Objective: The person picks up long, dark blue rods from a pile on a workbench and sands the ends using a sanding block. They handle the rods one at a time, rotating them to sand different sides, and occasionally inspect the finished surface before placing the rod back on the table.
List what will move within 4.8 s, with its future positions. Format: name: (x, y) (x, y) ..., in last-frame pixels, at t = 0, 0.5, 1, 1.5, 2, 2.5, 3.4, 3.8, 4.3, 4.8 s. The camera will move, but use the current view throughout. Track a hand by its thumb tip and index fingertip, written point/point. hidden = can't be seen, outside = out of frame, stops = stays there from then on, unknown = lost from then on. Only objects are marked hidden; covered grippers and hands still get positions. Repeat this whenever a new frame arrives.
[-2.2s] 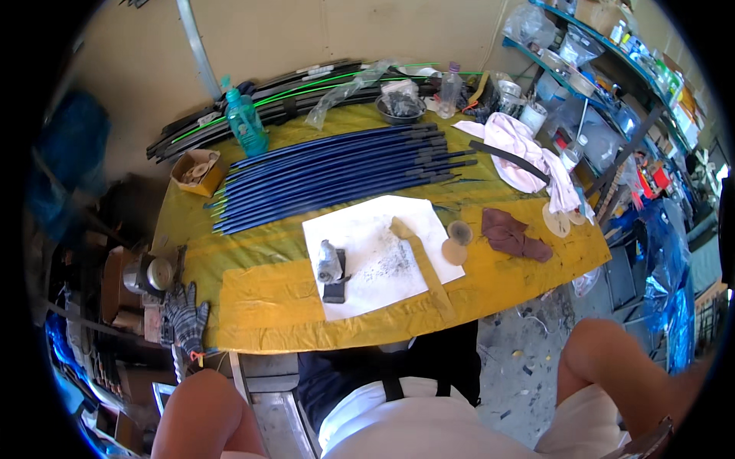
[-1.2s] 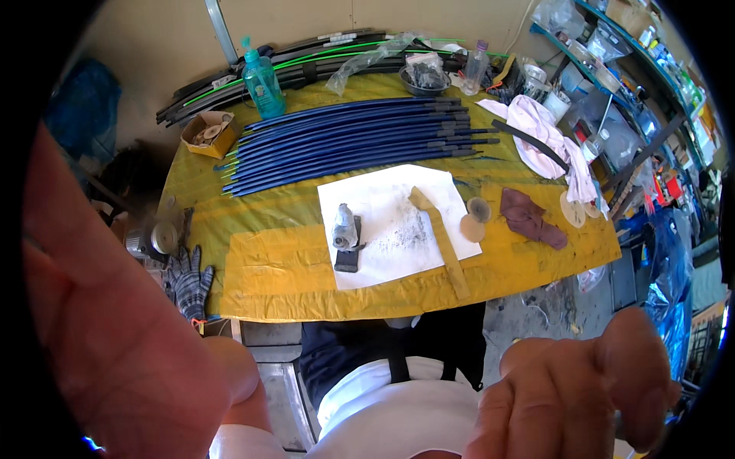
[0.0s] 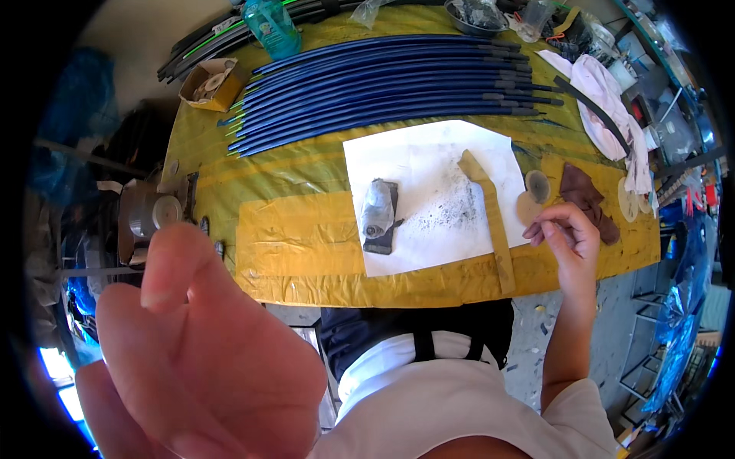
dark blue tapered rod section with gray end: hidden hidden hidden hidden hidden (399, 115) (375, 139) (379, 150) (322, 54) (164, 117)
round wire-frame eyeglasses: hidden (476, 375) (514, 314) (557, 274) (633, 221) hidden hidden hidden hidden hidden
left hand: outside (380, 383)/(354, 361) (461, 285)/(455, 279) (532, 241)/(527, 236) (528, 224)/(529, 210) (313, 141)/(312, 129) (296, 160)/(275, 151) (269, 145)/(244, 118) (474, 110)/(426, 20) (131, 108)/(142, 100)
right hand: (546, 223)/(539, 219) (567, 275)/(556, 260) (552, 329)/(554, 301) (589, 273)/(585, 275) (653, 225)/(648, 228) (657, 234)/(663, 232) (616, 144)/(601, 131) (559, 192)/(541, 185) (539, 212)/(515, 194) (635, 282)/(632, 272)

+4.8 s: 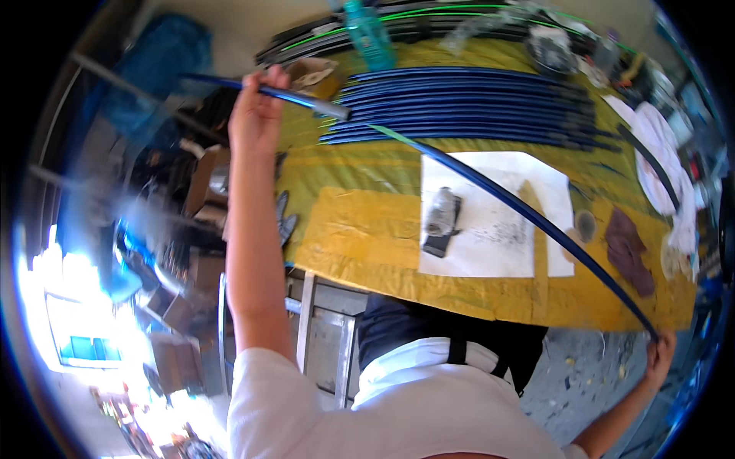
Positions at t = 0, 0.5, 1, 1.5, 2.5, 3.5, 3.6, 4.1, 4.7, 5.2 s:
dark blue tapered rod section with gray end: (279, 94) (346, 146) (339, 157) stops
dark blue tapered rod section with gray end: (494, 189) (485, 131) (348, 66) (330, 144) (301, 196) (339, 210) (347, 216) (360, 213) (353, 202) (391, 195)
thin dark blue rod section with green tip: (626, 298) (622, 267) (545, 223) (531, 226) (511, 157) (503, 178) stops
left hand: (248, 79)/(259, 75) (353, 135)/(357, 145) (408, 201)/(395, 135) (274, 122)/(293, 112) (260, 174)/(272, 169) (382, 207)/(392, 212) (396, 210)/(404, 216) (355, 205)/(374, 211) (331, 186)/(345, 190) (330, 178)/(338, 176)
right hand: (662, 345)/(662, 335) (659, 334)/(656, 319) (603, 301)/(591, 283) (602, 262)/(591, 250) (646, 181)/(645, 171) (528, 280)/(530, 248) (540, 261)/(540, 237) (520, 274)/(527, 259) (504, 238)/(505, 228) (593, 223)/(570, 210)

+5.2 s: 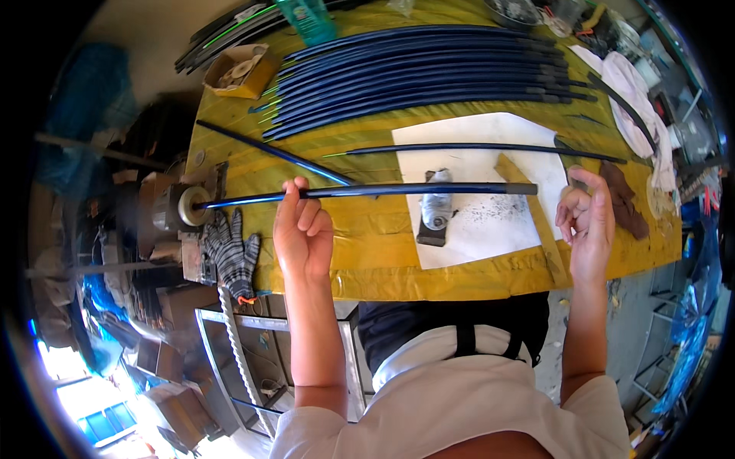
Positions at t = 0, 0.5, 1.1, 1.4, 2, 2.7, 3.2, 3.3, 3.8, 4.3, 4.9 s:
dark blue tapered rod section with gray end: (362, 190) (382, 198) (385, 187) (385, 184) (385, 184) (385, 184) (385, 196) (386, 197) (390, 196) (396, 197) (397, 197)
sandpaper strip, tan and black: (539, 218) (539, 218) (539, 218) (541, 212) (614, 275) (536, 193) (525, 195) (522, 194) (540, 193) (527, 195) (518, 196)
left hand: (284, 188)/(293, 183) (432, 226)/(412, 171) (438, 231)/(411, 178) (423, 271)/(407, 233) (562, 325)/(570, 260) (528, 227)/(541, 238) (526, 213)/(538, 228) (527, 212)/(539, 228) (530, 214)/(536, 216) (524, 212)/(535, 228) (513, 211)/(525, 228)
right hand: (603, 189)/(572, 176) (586, 210)/(589, 203) (523, 196)/(537, 168) (528, 200)/(540, 173) (600, 315)/(618, 247) (537, 203)/(545, 169) (525, 195)/(529, 178) (525, 196)/(527, 175) (537, 208)/(537, 177) (521, 208)/(525, 185) (513, 205)/(518, 183)

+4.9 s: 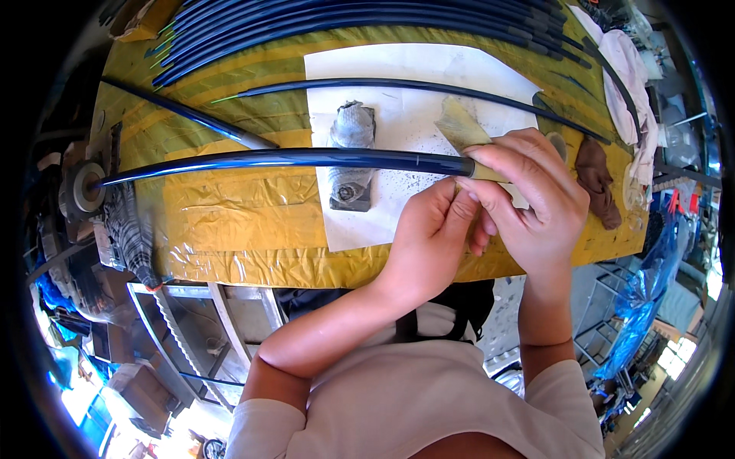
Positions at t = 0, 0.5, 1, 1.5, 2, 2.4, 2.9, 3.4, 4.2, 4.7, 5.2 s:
sandpaper strip, tan and black: (487, 171) (480, 172) (485, 167) (507, 165) (476, 163) (471, 162) (478, 160) (506, 162) (480, 161) stops
left hand: (473, 187)/(487, 211) (469, 185)/(483, 212) (478, 178)/(491, 205) (495, 179)/(506, 203) (469, 178)/(488, 196) (464, 175)/(484, 195) (469, 177)/(489, 197) (497, 179)/(509, 204) (474, 179)/(498, 194) (471, 177)/(490, 199) (477, 178)/(496, 197)
right hand: (474, 180)/(490, 153) (474, 183)/(486, 155) (478, 176)/(491, 152) (495, 177)/(511, 149) (464, 175)/(478, 148) (459, 174)/(470, 146) (468, 173)/(476, 138) (498, 176)/(506, 150) (470, 165)/(475, 141) (467, 164)/(472, 140) (471, 167)/(480, 142)

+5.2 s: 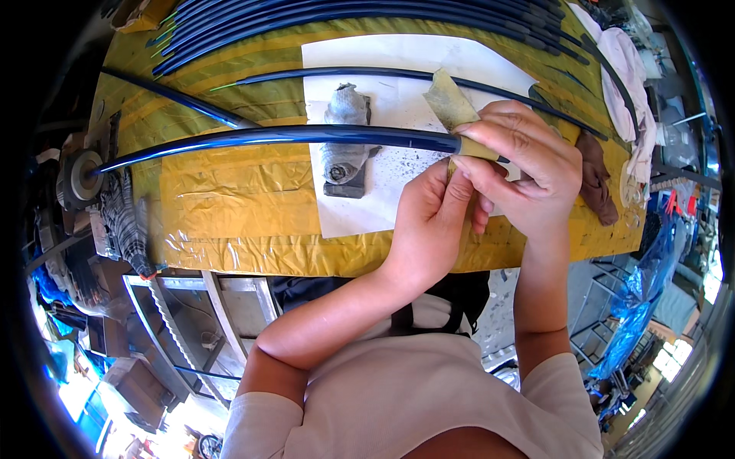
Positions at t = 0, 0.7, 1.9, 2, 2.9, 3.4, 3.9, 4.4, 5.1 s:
sandpaper strip, tan and black: (475, 148) (505, 153) (473, 144) (472, 144) (506, 148) (484, 144) (472, 142) (465, 140) (553, 246)
left hand: (471, 164)/(490, 184) (494, 167)/(511, 189) (467, 159)/(491, 181) (467, 159)/(491, 181) (496, 162)/(518, 181) (475, 160)/(502, 174) (466, 158)/(494, 172) (463, 157)/(487, 175) (492, 234)/(526, 203)
right hand: (465, 154)/(474, 127) (491, 159)/(504, 135) (461, 151)/(468, 120) (460, 151)/(469, 120) (493, 154)/(503, 130) (471, 150)/(479, 123) (460, 146)/(466, 119) (456, 151)/(456, 118) (598, 258)/(598, 240)

